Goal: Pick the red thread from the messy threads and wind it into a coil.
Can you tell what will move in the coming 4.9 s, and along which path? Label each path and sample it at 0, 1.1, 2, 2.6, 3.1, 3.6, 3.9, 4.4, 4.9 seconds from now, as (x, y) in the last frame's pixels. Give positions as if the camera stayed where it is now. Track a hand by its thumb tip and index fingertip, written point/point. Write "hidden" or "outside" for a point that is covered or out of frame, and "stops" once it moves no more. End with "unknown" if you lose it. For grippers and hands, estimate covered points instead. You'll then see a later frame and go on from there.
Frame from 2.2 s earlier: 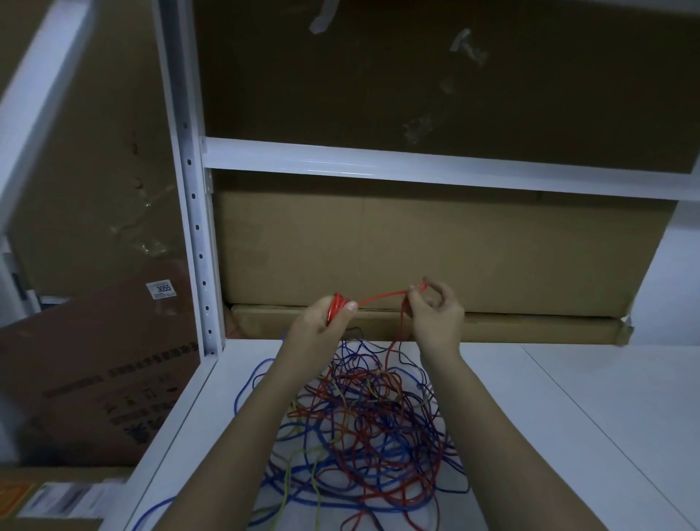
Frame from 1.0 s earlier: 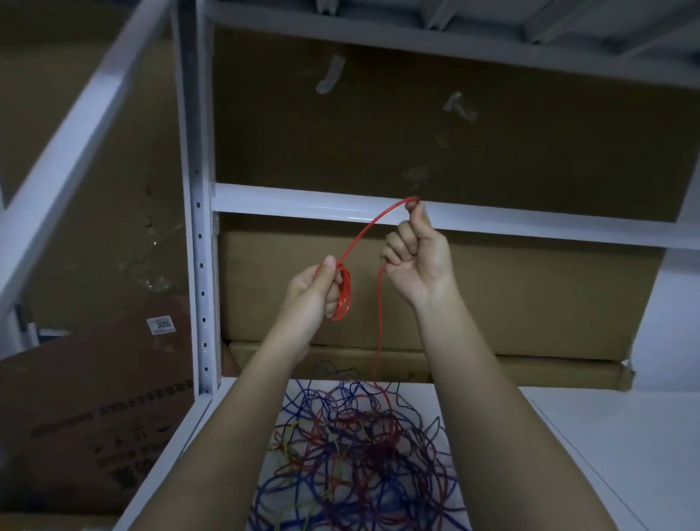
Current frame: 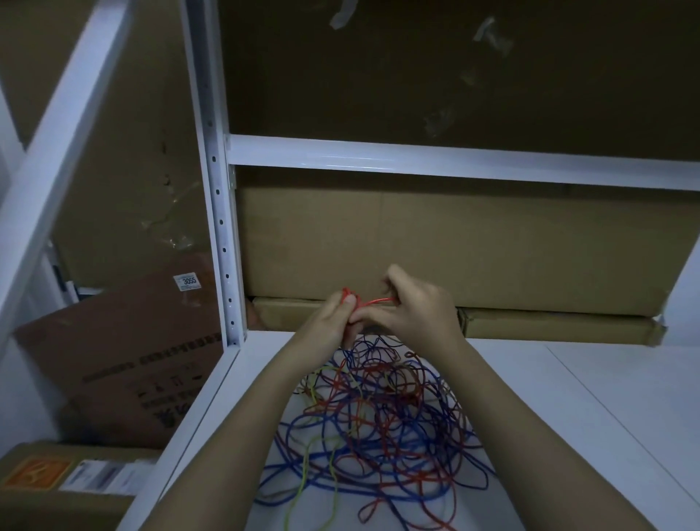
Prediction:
red thread coil: (350, 304) (312, 257) (366, 322) (340, 267) (321, 269) (324, 282) (320, 284) (329, 294) (335, 305)
left hand: (355, 289)/(359, 317) (308, 233)/(327, 240) (365, 305)/(362, 338) (333, 251)/(343, 281) (332, 260)/(326, 280) (353, 285)/(339, 302) (349, 290)/(332, 308) (346, 295)/(336, 317) (325, 277)/(332, 317)
right hand: (348, 310)/(390, 291) (358, 319)/(352, 336) (411, 321)/(406, 324) (372, 285)/(364, 290) (371, 303)/(362, 323) (387, 279)/(391, 257) (393, 282)/(382, 272) (389, 276)/(377, 277) (368, 273)/(363, 277)

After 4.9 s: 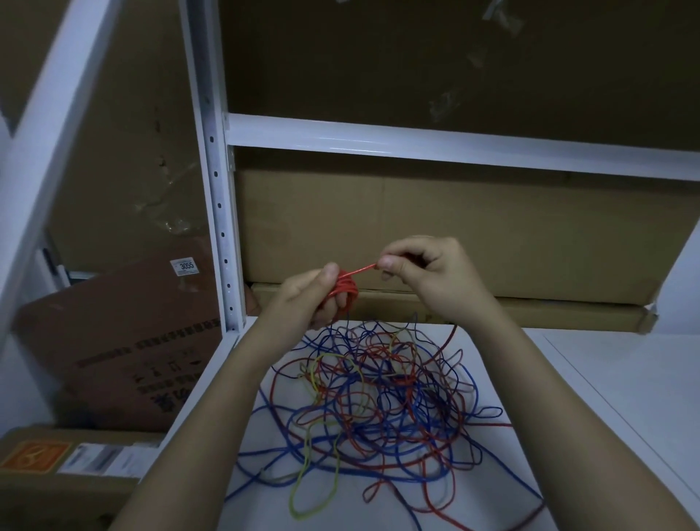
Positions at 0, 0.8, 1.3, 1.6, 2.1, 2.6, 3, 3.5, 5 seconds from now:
red thread coil: (343, 291) (298, 265) (347, 298) (350, 307) (357, 292) (322, 283) (324, 290) (367, 344) (337, 316)
left hand: (334, 263)/(340, 303) (288, 241)/(308, 247) (360, 295)/(346, 314) (351, 276)/(346, 309) (349, 249)/(355, 287) (303, 261)/(324, 270) (346, 300)/(336, 307) (368, 316)/(372, 357) (356, 328)/(351, 328)
right hand: (376, 259)/(372, 263) (336, 332)/(328, 331) (368, 316)/(367, 320) (386, 324)/(413, 344) (424, 236)/(414, 243) (363, 330)/(363, 334) (360, 351)/(358, 359) (390, 321)/(388, 332) (362, 364)/(356, 365)

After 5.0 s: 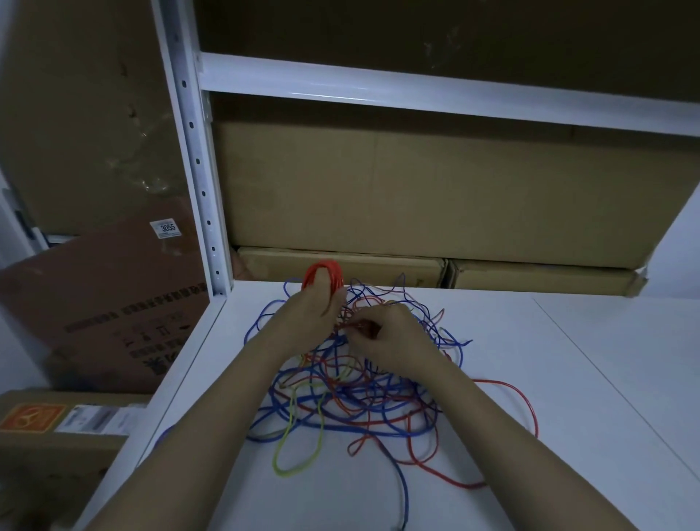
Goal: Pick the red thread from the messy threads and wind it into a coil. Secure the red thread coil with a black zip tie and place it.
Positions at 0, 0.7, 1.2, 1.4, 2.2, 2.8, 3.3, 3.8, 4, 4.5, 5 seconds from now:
red thread coil: (324, 277) (332, 305) (330, 267) (323, 276) (304, 272) (337, 309) (343, 316) (347, 317) (345, 312) (381, 322) (637, 394)
left hand: (343, 290)/(338, 289) (334, 274)/(331, 315) (317, 231)/(334, 269) (305, 237)/(326, 273) (301, 256)/(319, 265) (335, 272)/(348, 325) (336, 269)/(344, 317) (339, 280)/(350, 291) (333, 278)/(345, 278) (382, 287)/(390, 292) (568, 339)/(555, 342)
right hand: (348, 325)/(343, 326) (379, 323)/(385, 329) (363, 299)/(364, 312) (413, 223)/(398, 233) (350, 335)/(332, 315) (349, 295)/(351, 289) (354, 288)/(336, 286) (355, 283)/(340, 290) (356, 284)/(345, 294) (394, 292)/(391, 303) (662, 365)/(653, 384)

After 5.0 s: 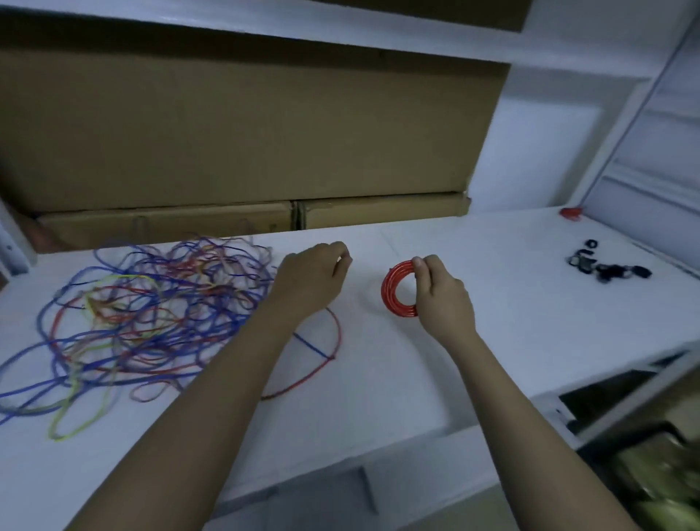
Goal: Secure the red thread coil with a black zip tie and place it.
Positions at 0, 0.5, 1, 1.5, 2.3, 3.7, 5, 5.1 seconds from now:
red thread coil: (405, 289) (642, 316) (644, 271) (599, 232) (587, 218) (601, 219) (612, 213) (626, 201)
black strap tie: hidden (625, 261) (605, 249) (589, 240) (602, 208) (627, 193) (616, 191) (618, 193)
left hand: (346, 252)/(343, 258) (541, 270)/(530, 275) (575, 253)/(569, 250) (562, 249)/(569, 249) (568, 220)/(571, 218) (593, 202)/(595, 200) (581, 200)/(575, 188) (582, 202)/(579, 188)
right hand: (418, 261)/(417, 279) (661, 289)/(655, 307) (655, 252)/(651, 265) (604, 212)/(599, 229) (591, 200)/(583, 210) (599, 203)/(589, 205) (610, 196)/(601, 200) (626, 182)/(621, 186)

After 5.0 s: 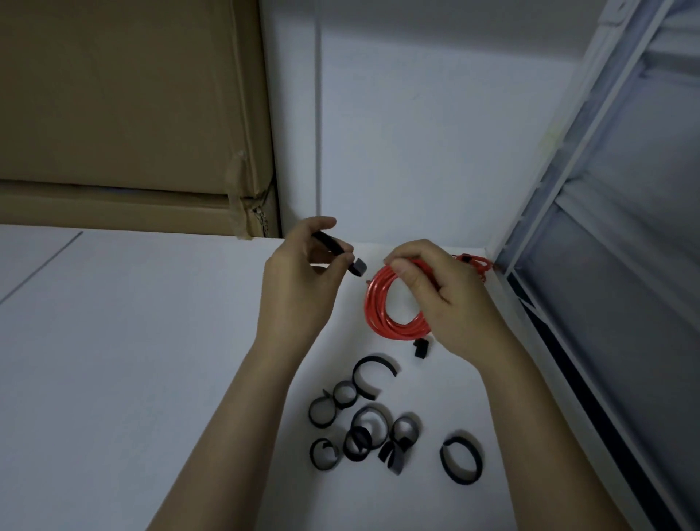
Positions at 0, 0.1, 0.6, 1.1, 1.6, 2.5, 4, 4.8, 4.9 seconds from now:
red thread coil: (398, 301) (420, 282) (406, 301) (410, 314) (403, 310) (381, 297) (376, 311) (372, 303) (375, 300)
black strap tie: (340, 252) (351, 258) (371, 269) (366, 270) (381, 272) (361, 258) (360, 262) (372, 259) (379, 259)
left hand: (349, 252)/(340, 222) (355, 258)/(351, 225) (378, 280)/(378, 255) (377, 281)/(381, 264) (391, 285)/(395, 263) (372, 266)/(373, 244) (354, 254)/(363, 230) (366, 254)/(340, 181) (374, 257)/(349, 185)
right hand: (398, 257)/(383, 264) (434, 230)/(411, 239) (405, 249)/(398, 276) (397, 262)/(394, 288) (400, 257)/(394, 279) (381, 269)/(385, 270) (373, 285)/(367, 261) (373, 273)/(367, 257) (374, 272)/(375, 261)

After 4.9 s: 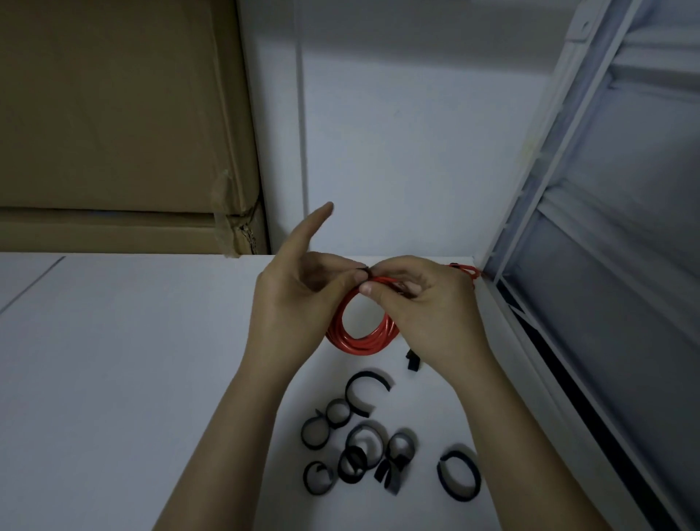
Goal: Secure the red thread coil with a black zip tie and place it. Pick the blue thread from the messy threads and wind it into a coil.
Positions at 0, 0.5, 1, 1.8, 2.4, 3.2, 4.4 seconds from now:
red thread coil: (364, 315) (363, 321) (368, 320) (369, 317) (477, 318) (474, 318) hidden
black strap tie: (366, 274) (366, 289) (363, 284) (364, 286) (480, 301) (479, 309) hidden
left hand: (361, 272)/(333, 201) (361, 286)/(353, 225) (362, 293)/(368, 252) (363, 296)/(366, 288) (403, 284)/(392, 276) (382, 296)/(372, 285) unknown
right hand: (362, 287)/(363, 275) (367, 285)/(361, 280) (375, 281)/(360, 276) (379, 302)/(370, 268) (488, 313)/(489, 308) (465, 319)/(481, 288) outside

